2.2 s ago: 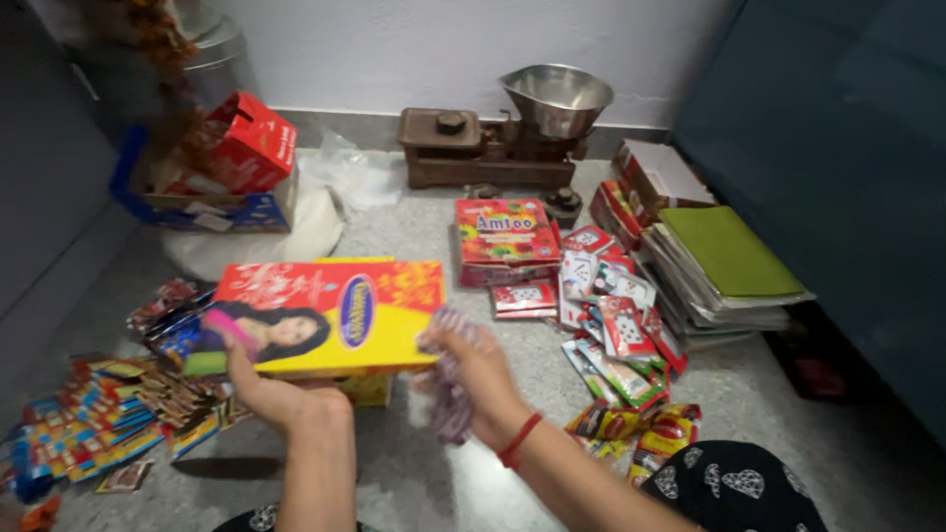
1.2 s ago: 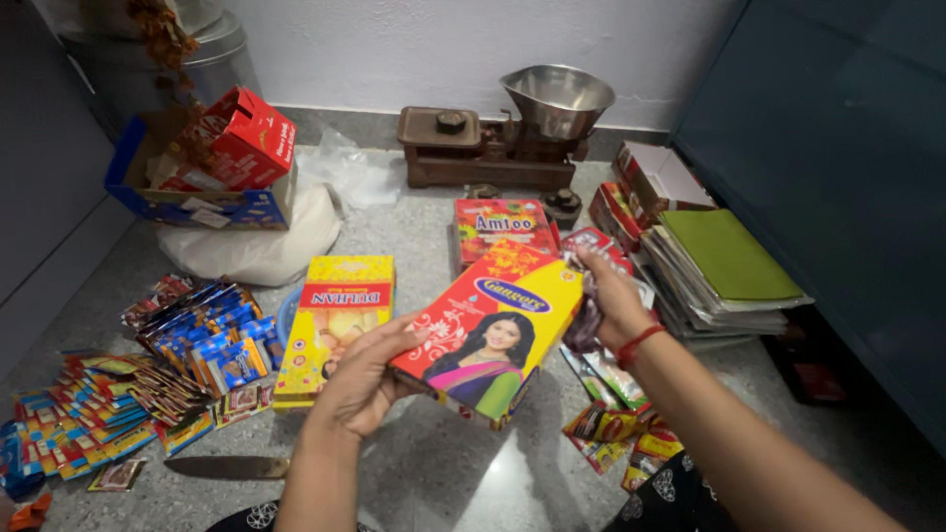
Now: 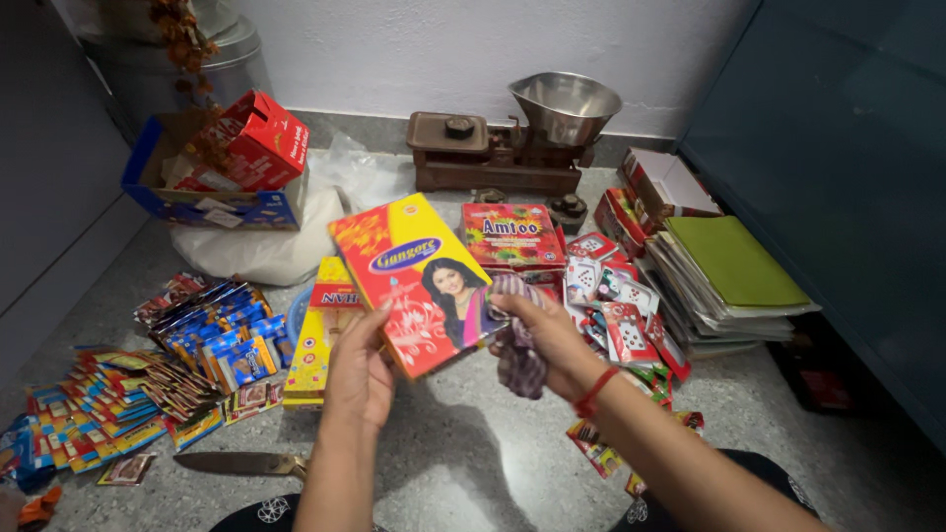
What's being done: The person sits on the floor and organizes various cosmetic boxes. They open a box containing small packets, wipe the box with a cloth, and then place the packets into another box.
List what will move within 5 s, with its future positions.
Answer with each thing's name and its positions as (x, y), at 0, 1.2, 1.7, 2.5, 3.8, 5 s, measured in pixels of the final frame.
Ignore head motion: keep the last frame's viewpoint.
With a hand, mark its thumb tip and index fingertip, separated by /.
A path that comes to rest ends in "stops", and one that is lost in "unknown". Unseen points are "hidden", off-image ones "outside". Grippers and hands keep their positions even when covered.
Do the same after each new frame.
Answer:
yellow and red Gangore box: (415, 281) (386, 304) (301, 367) (283, 368) (340, 398) (351, 400)
purple checked cloth: (516, 337) (494, 347) (484, 379) (306, 406) (382, 370) (406, 394)
left hand: (383, 311)/(380, 293) (331, 315)/(345, 314) (250, 345)/(299, 332) (305, 344)/(334, 336) (336, 341)/(358, 338) (306, 337)/(333, 307)
right hand: (496, 298)/(493, 300) (457, 345)/(466, 328) (473, 399)/(452, 362) (287, 437)/(293, 364) (366, 375)/(371, 343) (385, 407)/(381, 386)

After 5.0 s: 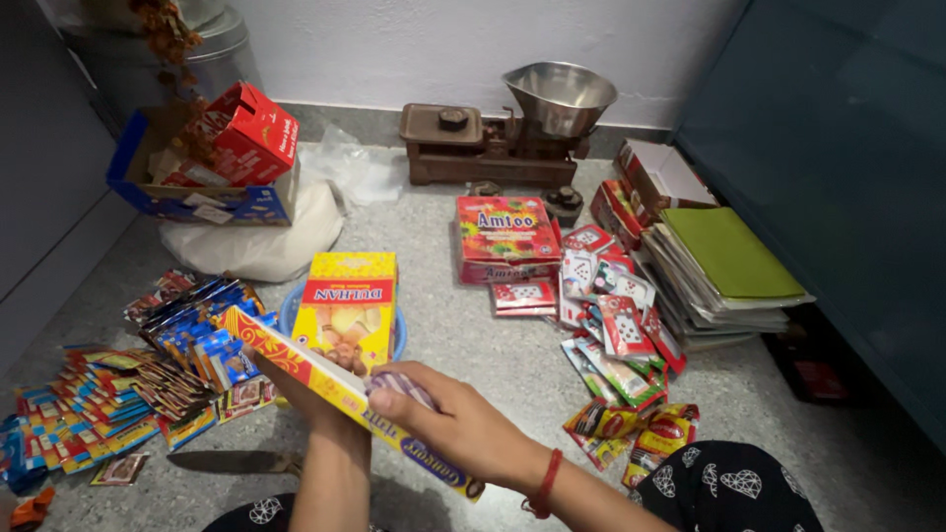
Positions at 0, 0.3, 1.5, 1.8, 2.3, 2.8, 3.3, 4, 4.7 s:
yellow and red Gangore box: (343, 396) (327, 370) (347, 297) (394, 311) (420, 378) (349, 270) (335, 300) (338, 316) (343, 315)
purple checked cloth: (399, 390) (416, 405) (418, 390) (515, 353) (561, 372) (492, 376) (407, 385) (410, 394) (410, 373)
left hand: (297, 333)/(323, 303) (216, 352)/(249, 296) (286, 315)/(283, 306) (269, 272)/(304, 285) (339, 314)/(349, 323) (294, 308)/(274, 293) (310, 329)/(272, 306) (283, 359)/(273, 343) (291, 357)/(282, 338)
right hand: (378, 403)/(373, 382) (400, 459)/(417, 389) (382, 330)/(378, 340) (462, 315)/(453, 324) (515, 337)/(504, 349) (468, 326)/(458, 340) (375, 340)/(370, 342) (371, 366)/(377, 363) (378, 369)/(391, 363)

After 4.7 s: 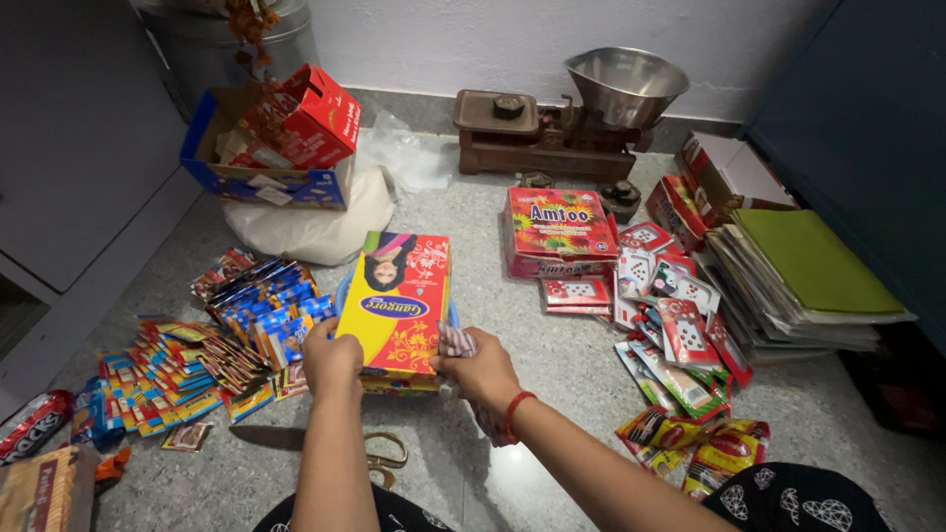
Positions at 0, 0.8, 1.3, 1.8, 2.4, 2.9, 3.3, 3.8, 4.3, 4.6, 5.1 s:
purple checked cloth: (464, 366) (529, 363) (506, 346) (648, 330) (684, 318) (668, 320) (656, 322) (641, 324) (644, 336) (631, 357) (627, 406)
open cardboard box with white interior: (733, 174) (733, 174) (733, 174) (733, 174) (733, 174) (723, 191) (698, 181) (671, 190) (611, 202) (562, 266) (547, 312)
left hand: (347, 341)/(337, 321) (511, 327)/(471, 264) (504, 345)/(504, 303) (648, 296)/(632, 304) (708, 243)/(702, 216) (728, 219)/(734, 202) (701, 217)/(700, 197) (669, 225)/(666, 196) (591, 242)/(592, 216) (543, 319)/(538, 289) (519, 377)/(526, 349)
right hand: (432, 361)/(445, 355) (538, 290)/(511, 323) (573, 325)/(555, 297) (637, 322)/(634, 305) (691, 295)/(673, 288) (652, 324)/(637, 309) (638, 327)/(625, 306) (643, 300)/(629, 293) (652, 299)/(628, 314) (653, 308)/(621, 322) (610, 354)/(596, 365)

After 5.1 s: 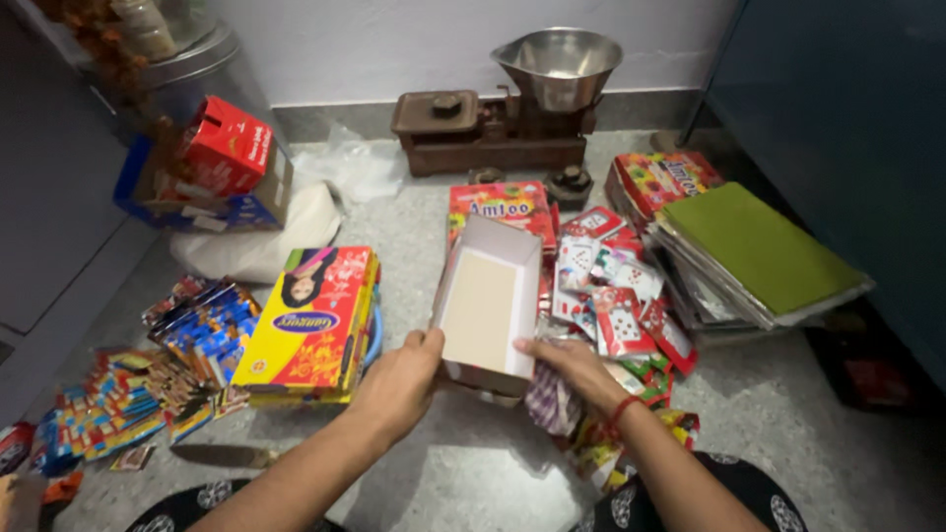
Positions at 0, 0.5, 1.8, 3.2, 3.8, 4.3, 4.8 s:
purple checked cloth: (550, 396) (541, 417) (514, 409) (424, 370) (417, 443) (422, 348) (456, 352)
open cardboard box with white interior: (488, 307) (469, 353) (445, 371) (444, 384) (445, 379) (449, 389) (452, 387)
left hand: (425, 376)/(430, 348) (462, 417)/(437, 375) (402, 394)/(389, 361) (403, 399)/(392, 371) (421, 404)/(391, 364) (407, 404)/(396, 363) (406, 406)/(390, 353)
right hand: (528, 346)/(524, 357) (509, 399)/(518, 386) (489, 385)/(489, 374) (427, 366)/(435, 319) (433, 454)/(432, 441) (428, 350)/(421, 329) (462, 363)/(466, 349)

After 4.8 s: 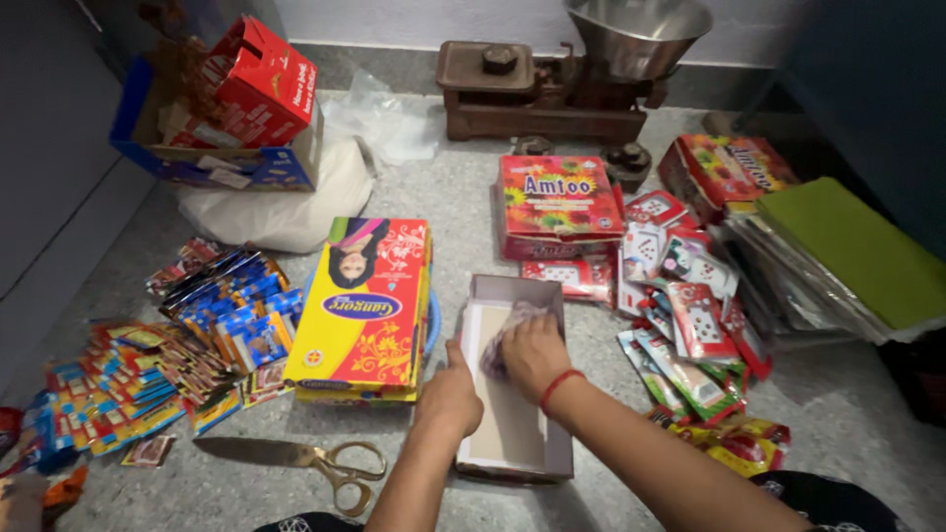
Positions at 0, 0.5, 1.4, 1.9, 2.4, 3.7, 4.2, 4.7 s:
purple checked cloth: (510, 340) (496, 439) (531, 466) (583, 400) (609, 403) (690, 387) (674, 373) (649, 422)
red packet with playing-card print: (701, 322) (701, 322) (701, 322) (701, 322) (701, 322) (693, 310) (702, 300) (609, 339)
left hand: (462, 399)/(440, 338) (471, 397)/(449, 334) (464, 398)/(448, 341) (462, 396)/(442, 338) (464, 383)/(463, 360) (487, 369)/(479, 363) (512, 364)/(504, 354) (555, 346)/(554, 344)
right hand: (518, 352)/(520, 337) (512, 437)/(525, 430) (527, 437)/(539, 444) (586, 392)/(608, 386) (604, 365)/(620, 374) (728, 336)/(736, 331) (706, 331)/(707, 305) (636, 348)/(638, 327)

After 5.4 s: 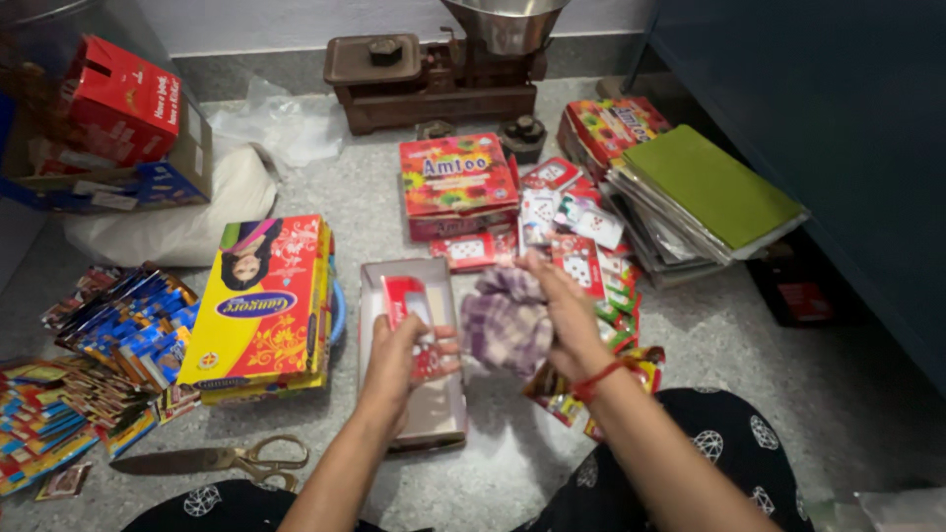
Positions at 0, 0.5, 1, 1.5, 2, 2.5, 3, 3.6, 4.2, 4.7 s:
purple checked cloth: (506, 318) (443, 329) (399, 319) (443, 287) (447, 383) (423, 330) (432, 356) (459, 281) (420, 262) (426, 266)
red packet with playing-card print: (414, 325) (424, 353) (401, 306) (422, 345) (385, 324) (386, 326) (368, 335) (399, 292) (378, 276) (376, 273)
left hand: (419, 317)/(422, 311) (401, 315)/(450, 312) (357, 298)/(425, 292) (407, 308)/(434, 302) (365, 302)/(379, 303) (401, 307)/(393, 283) (364, 301)/(359, 293) (377, 304)/(346, 296) (381, 305)/(359, 296) (391, 316)/(371, 309)
right hand: (537, 263)/(518, 270) (442, 350)/(446, 306) (400, 371)/(390, 317) (450, 279)/(453, 277) (412, 326)/(412, 345) (409, 360)/(405, 318) (413, 377)/(423, 356) (460, 303)/(465, 282) (424, 263)/(426, 251) (421, 276)/(440, 261)

